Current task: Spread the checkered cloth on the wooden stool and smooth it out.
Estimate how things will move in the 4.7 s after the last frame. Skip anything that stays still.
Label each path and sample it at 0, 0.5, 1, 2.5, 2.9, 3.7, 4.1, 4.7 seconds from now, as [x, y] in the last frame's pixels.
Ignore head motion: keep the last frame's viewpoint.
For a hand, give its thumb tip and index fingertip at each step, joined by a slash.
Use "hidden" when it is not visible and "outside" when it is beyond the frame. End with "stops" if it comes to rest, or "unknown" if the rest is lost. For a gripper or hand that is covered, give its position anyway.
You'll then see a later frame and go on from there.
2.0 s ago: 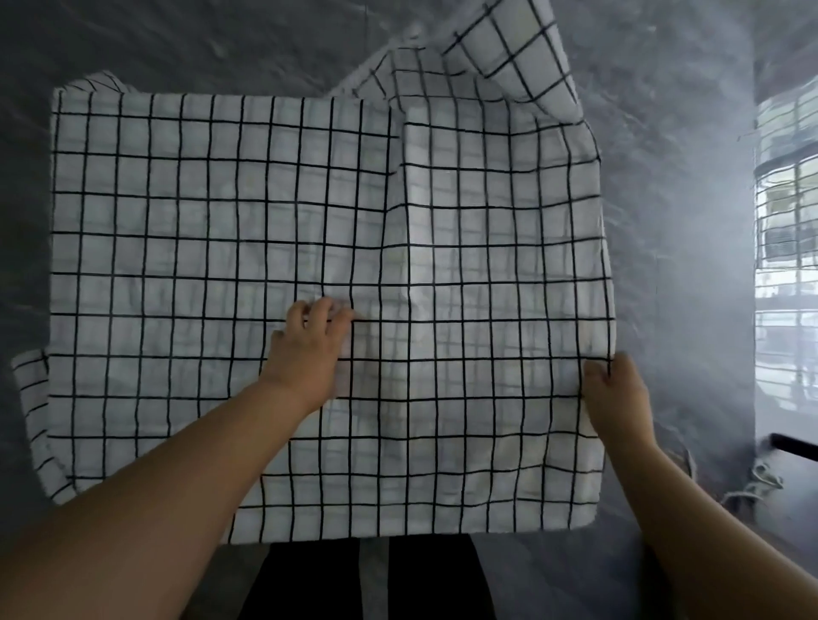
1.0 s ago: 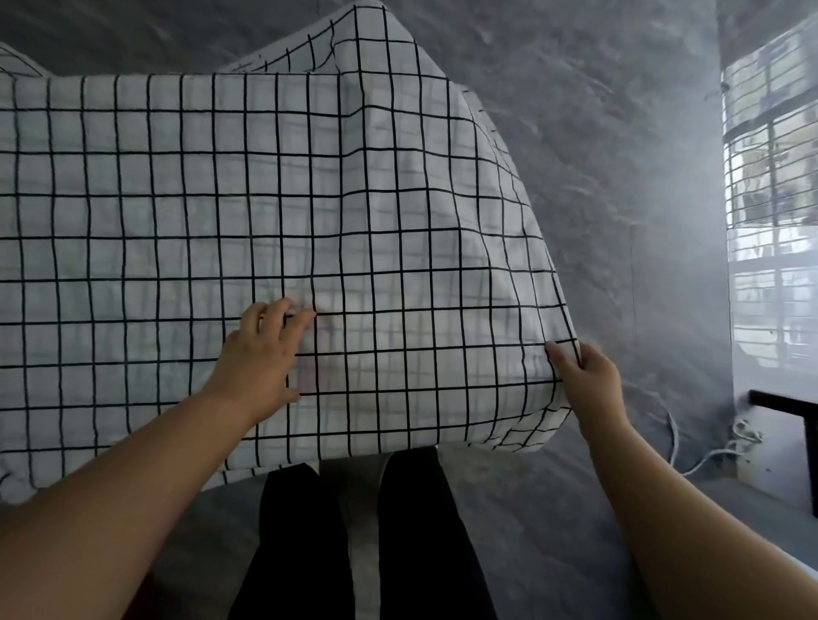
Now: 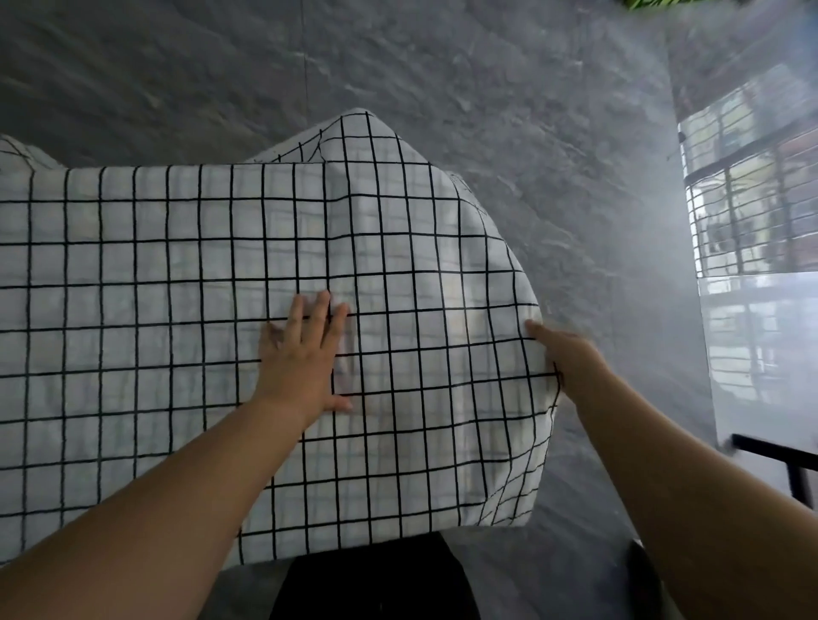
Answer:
white checkered cloth: [288, 345] [296, 342] [316, 330] [317, 332] [258, 346] [243, 393] [210, 386] [108, 418]
left hand: [359, 401]/[337, 300] [366, 400]/[339, 293] [346, 441]/[340, 315] [342, 434]/[347, 310] [374, 509]/[399, 419] [344, 540]/[327, 453] [209, 566]/[170, 476] outside
right hand: [520, 322]/[525, 339] [542, 259]/[533, 273] [548, 212]/[545, 199] [544, 258]/[537, 265] [497, 419]/[513, 408] [501, 543]/[500, 498] [322, 537]/[313, 486] [13, 607]/[2, 538]

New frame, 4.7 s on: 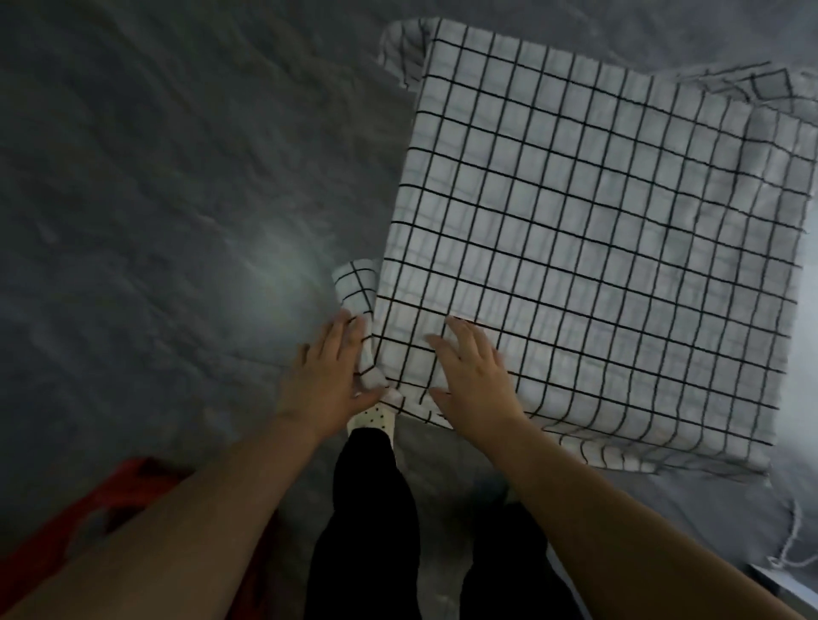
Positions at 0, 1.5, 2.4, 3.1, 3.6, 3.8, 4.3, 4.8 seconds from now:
white checkered cloth: [588, 249] [522, 246] [575, 203] [591, 199] [603, 187] [606, 185] [602, 183] [625, 173]
left hand: [391, 385]/[357, 315] [320, 425]/[328, 380] [456, 288]/[444, 195] [628, 159]/[619, 115] [620, 163]/[613, 124] [616, 164]/[612, 123] [615, 165]/[610, 123] [621, 169]/[609, 126]
right hand: [429, 382]/[428, 326] [419, 381]/[426, 336] [520, 190]/[542, 139] [705, 137]/[729, 102] outside [815, 102]/outside [805, 132]/[794, 132] [779, 151]/[814, 117]

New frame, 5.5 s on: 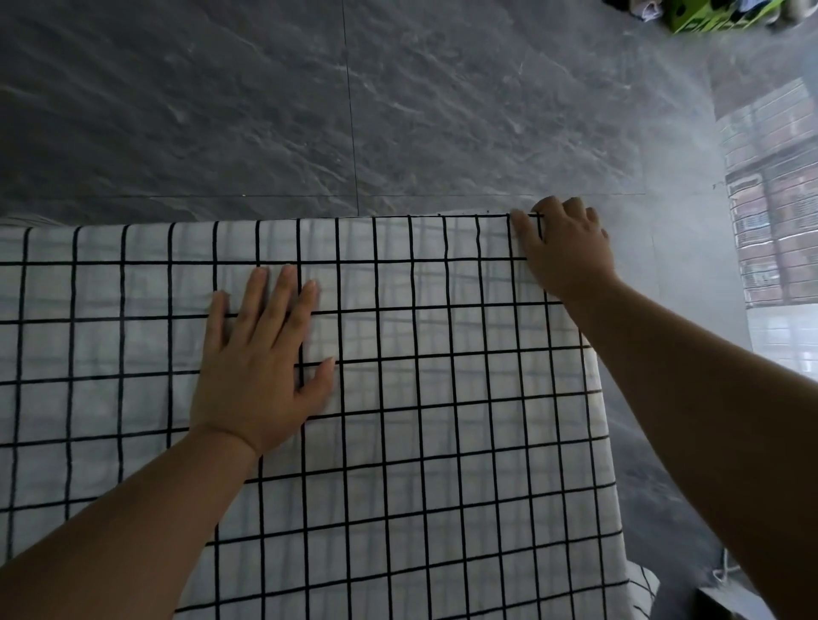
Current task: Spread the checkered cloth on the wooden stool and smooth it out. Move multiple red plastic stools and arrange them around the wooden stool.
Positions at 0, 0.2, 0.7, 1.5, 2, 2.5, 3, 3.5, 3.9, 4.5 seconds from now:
white checkered cloth: [313, 409] [313, 410] [327, 409] [328, 222] stops
left hand: [329, 357]/[308, 286] [328, 358]/[307, 287] [329, 364]/[302, 302] outside unknown
right hand: [516, 213]/[536, 211] [501, 234]/[517, 205] [466, 277]/[486, 240] [1, 562]/[39, 443] unknown

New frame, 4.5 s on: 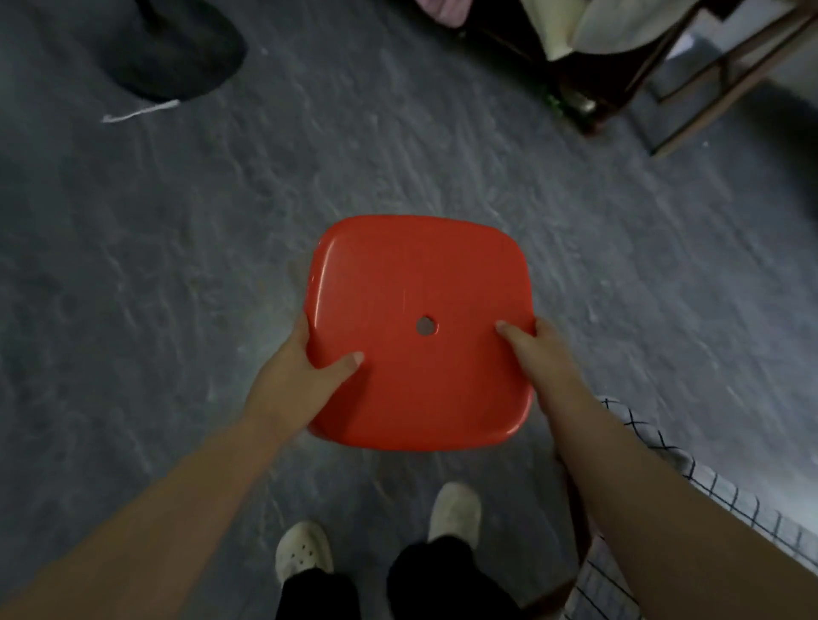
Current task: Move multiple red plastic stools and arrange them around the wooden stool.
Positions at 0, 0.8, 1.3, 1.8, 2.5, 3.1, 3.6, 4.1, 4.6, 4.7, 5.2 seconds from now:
red plastic stool: [423, 330] outside outside outside stops
left hand: [367, 354]/[332, 300] [817, 303]/[772, 272] outside/[795, 361] [779, 356]/[739, 313] outside outside unknown
right hand: [490, 318]/[503, 318] outside outside outside [24, 346]/[76, 278] outside outside outside outside outside outside/[86, 581]

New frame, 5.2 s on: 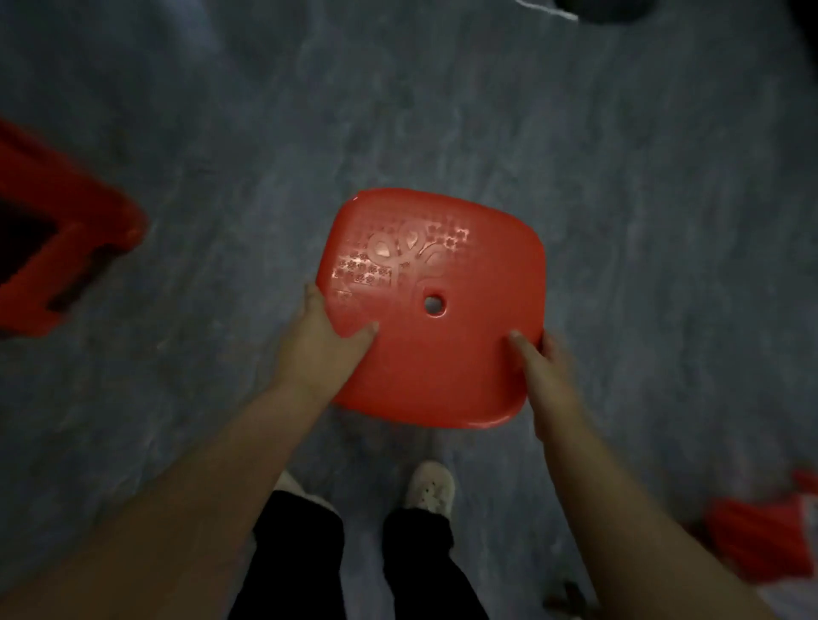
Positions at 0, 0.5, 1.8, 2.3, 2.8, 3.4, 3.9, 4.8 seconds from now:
red plastic stool: [435, 307] [674, 456] [694, 473] stops
red plastic stool: [58, 230] [58, 230] [58, 230] [58, 230] [46, 207] [4, 157] outside hidden
left hand: [382, 319]/[318, 278] [744, 469]/[696, 388] [69, 147]/[6, 94] outside outside outside unknown
right hand: [506, 330]/[515, 318] [805, 555]/[794, 546] [241, 185]/[286, 158] outside outside outside unknown

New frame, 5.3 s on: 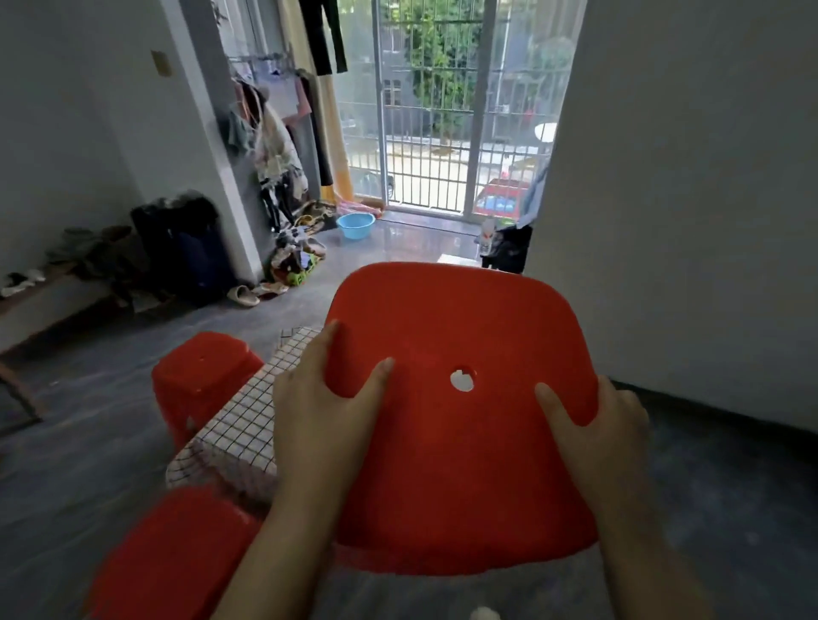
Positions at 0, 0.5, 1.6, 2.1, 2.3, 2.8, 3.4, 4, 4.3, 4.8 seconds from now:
red plastic stool: [460, 409] [526, 296] [419, 225] [390, 280] [381, 295] [376, 302] [378, 299] hidden hidden hidden
left hand: [393, 359]/[339, 315] [491, 244]/[458, 232] [396, 208]/[379, 211] [374, 274]/[358, 279] [368, 293]/[354, 298] [372, 310]/[354, 306] [382, 322]/[361, 324] [446, 463]/[429, 486] [552, 544]/[569, 593] outside
right hand: [538, 382]/[567, 379] [574, 256]/[597, 261] [433, 201]/[440, 210] [398, 261]/[402, 265] [388, 277]/[392, 281] [381, 290]/[388, 283] [389, 305]/[384, 299] [423, 438]/[401, 435] [497, 512]/[471, 524] [653, 617]/outside

